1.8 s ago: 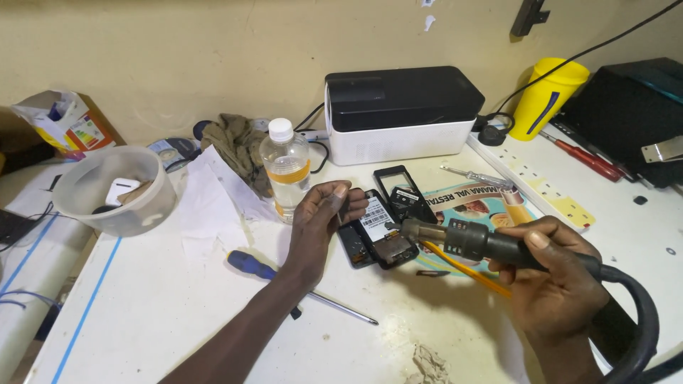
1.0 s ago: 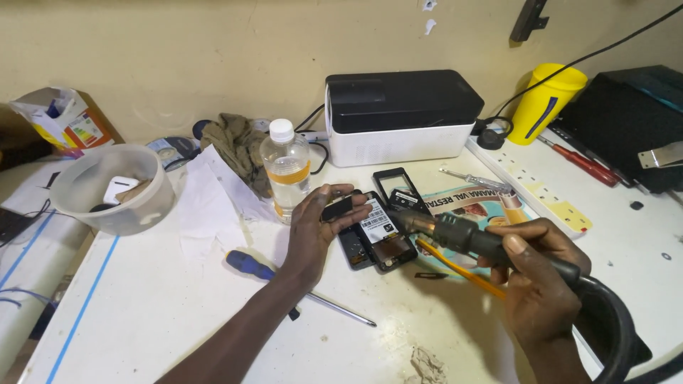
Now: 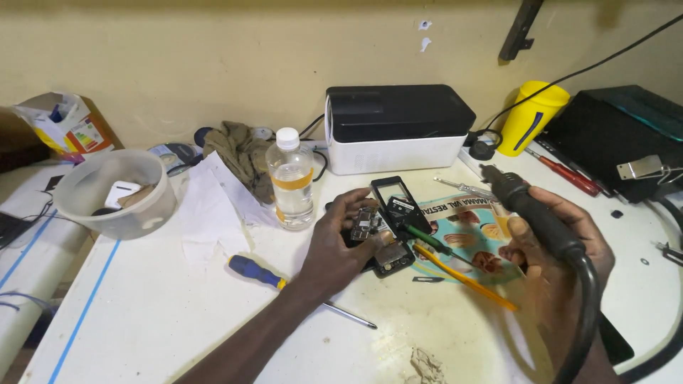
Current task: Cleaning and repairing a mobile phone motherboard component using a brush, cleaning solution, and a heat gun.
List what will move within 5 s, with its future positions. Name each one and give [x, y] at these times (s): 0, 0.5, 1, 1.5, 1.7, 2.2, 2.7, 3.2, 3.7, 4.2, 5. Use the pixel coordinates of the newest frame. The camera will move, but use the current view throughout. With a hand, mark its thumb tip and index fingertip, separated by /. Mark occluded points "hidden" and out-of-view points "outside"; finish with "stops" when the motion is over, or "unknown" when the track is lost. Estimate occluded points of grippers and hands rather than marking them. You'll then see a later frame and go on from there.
black heat gun: [534, 213] [612, 159] [516, 133] [495, 152] [487, 162] [491, 169] [490, 165] [456, 170] [471, 175] [469, 167] [468, 183]
small phone circuit board: [363, 224] [418, 296] [406, 273] [407, 267] [408, 267] [406, 262] [397, 262] stops
opened phone with white label: [388, 247] [388, 247] [366, 206] [368, 203] [367, 202] [367, 202] [368, 200] [364, 199] stops
left hand: [389, 234]/[372, 191] [433, 320]/[437, 241] [416, 296]/[416, 219] [416, 288]/[415, 214] [416, 288]/[414, 213] [413, 282]/[408, 213] [395, 272]/[398, 211] [365, 248]/[381, 206] [364, 251]/[383, 209] [361, 245]/[378, 208] [378, 221]/[391, 216]
right hand: [516, 220]/[535, 194] [674, 128]/[619, 143] [493, 123]/[496, 139] [463, 143]/[489, 161] [461, 157]/[482, 166] [464, 162]/[477, 173] [466, 166]/[475, 174] [431, 168]/[453, 180] [446, 174]/[463, 184] [448, 164]/[467, 173] [447, 180]/[462, 186]

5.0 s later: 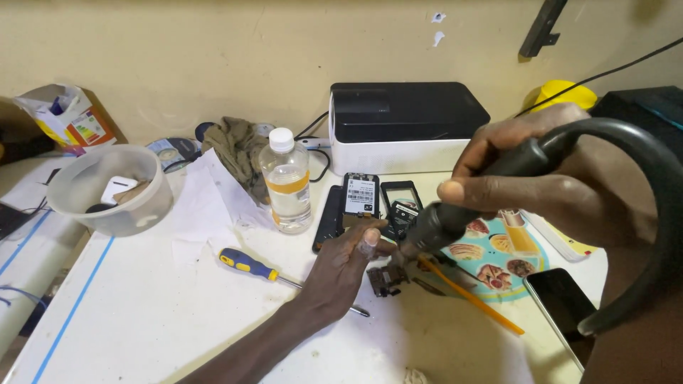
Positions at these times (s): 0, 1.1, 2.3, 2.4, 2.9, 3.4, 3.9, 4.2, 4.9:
black heat gun: [470, 199] [458, 195] [461, 215] [462, 215] [481, 202] [458, 207] [455, 204] [471, 205] [442, 219]
left hand: [371, 234]/[389, 226] [365, 229]/[390, 238] [351, 222]/[382, 221] stops
right hand: [446, 195]/[464, 201] [434, 195]/[454, 206] [435, 213]/[451, 218] [434, 220]/[451, 224] [450, 200]/[469, 204] [432, 212]/[450, 218] [433, 206]/[449, 214] [449, 204]/[460, 214] [422, 221]/[432, 228]

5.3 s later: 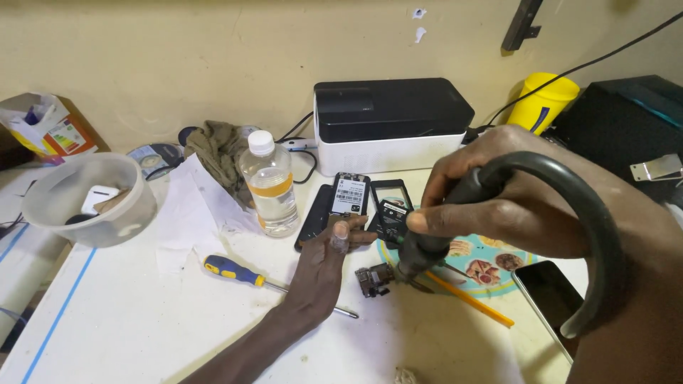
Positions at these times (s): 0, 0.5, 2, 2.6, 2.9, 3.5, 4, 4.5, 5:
black heat gun: [443, 222] [452, 219] [443, 215] [424, 225] [430, 223] [427, 226] [448, 217] [428, 226] [436, 213]
left hand: [335, 227]/[367, 221] [338, 228]/[367, 221] [339, 229]/[370, 225] [340, 229]/[373, 237] [341, 230]/[374, 243] [335, 225]/[372, 234] [339, 229]/[375, 244] [339, 227]/[370, 227] [339, 227]/[373, 236]
right hand: [414, 220]/[428, 227] [422, 212]/[436, 214] [417, 205]/[432, 213] [402, 226]/[419, 226] [408, 223]/[425, 228] [400, 221]/[417, 225] [419, 208]/[436, 217] [403, 221]/[420, 225] [414, 218]/[430, 225]

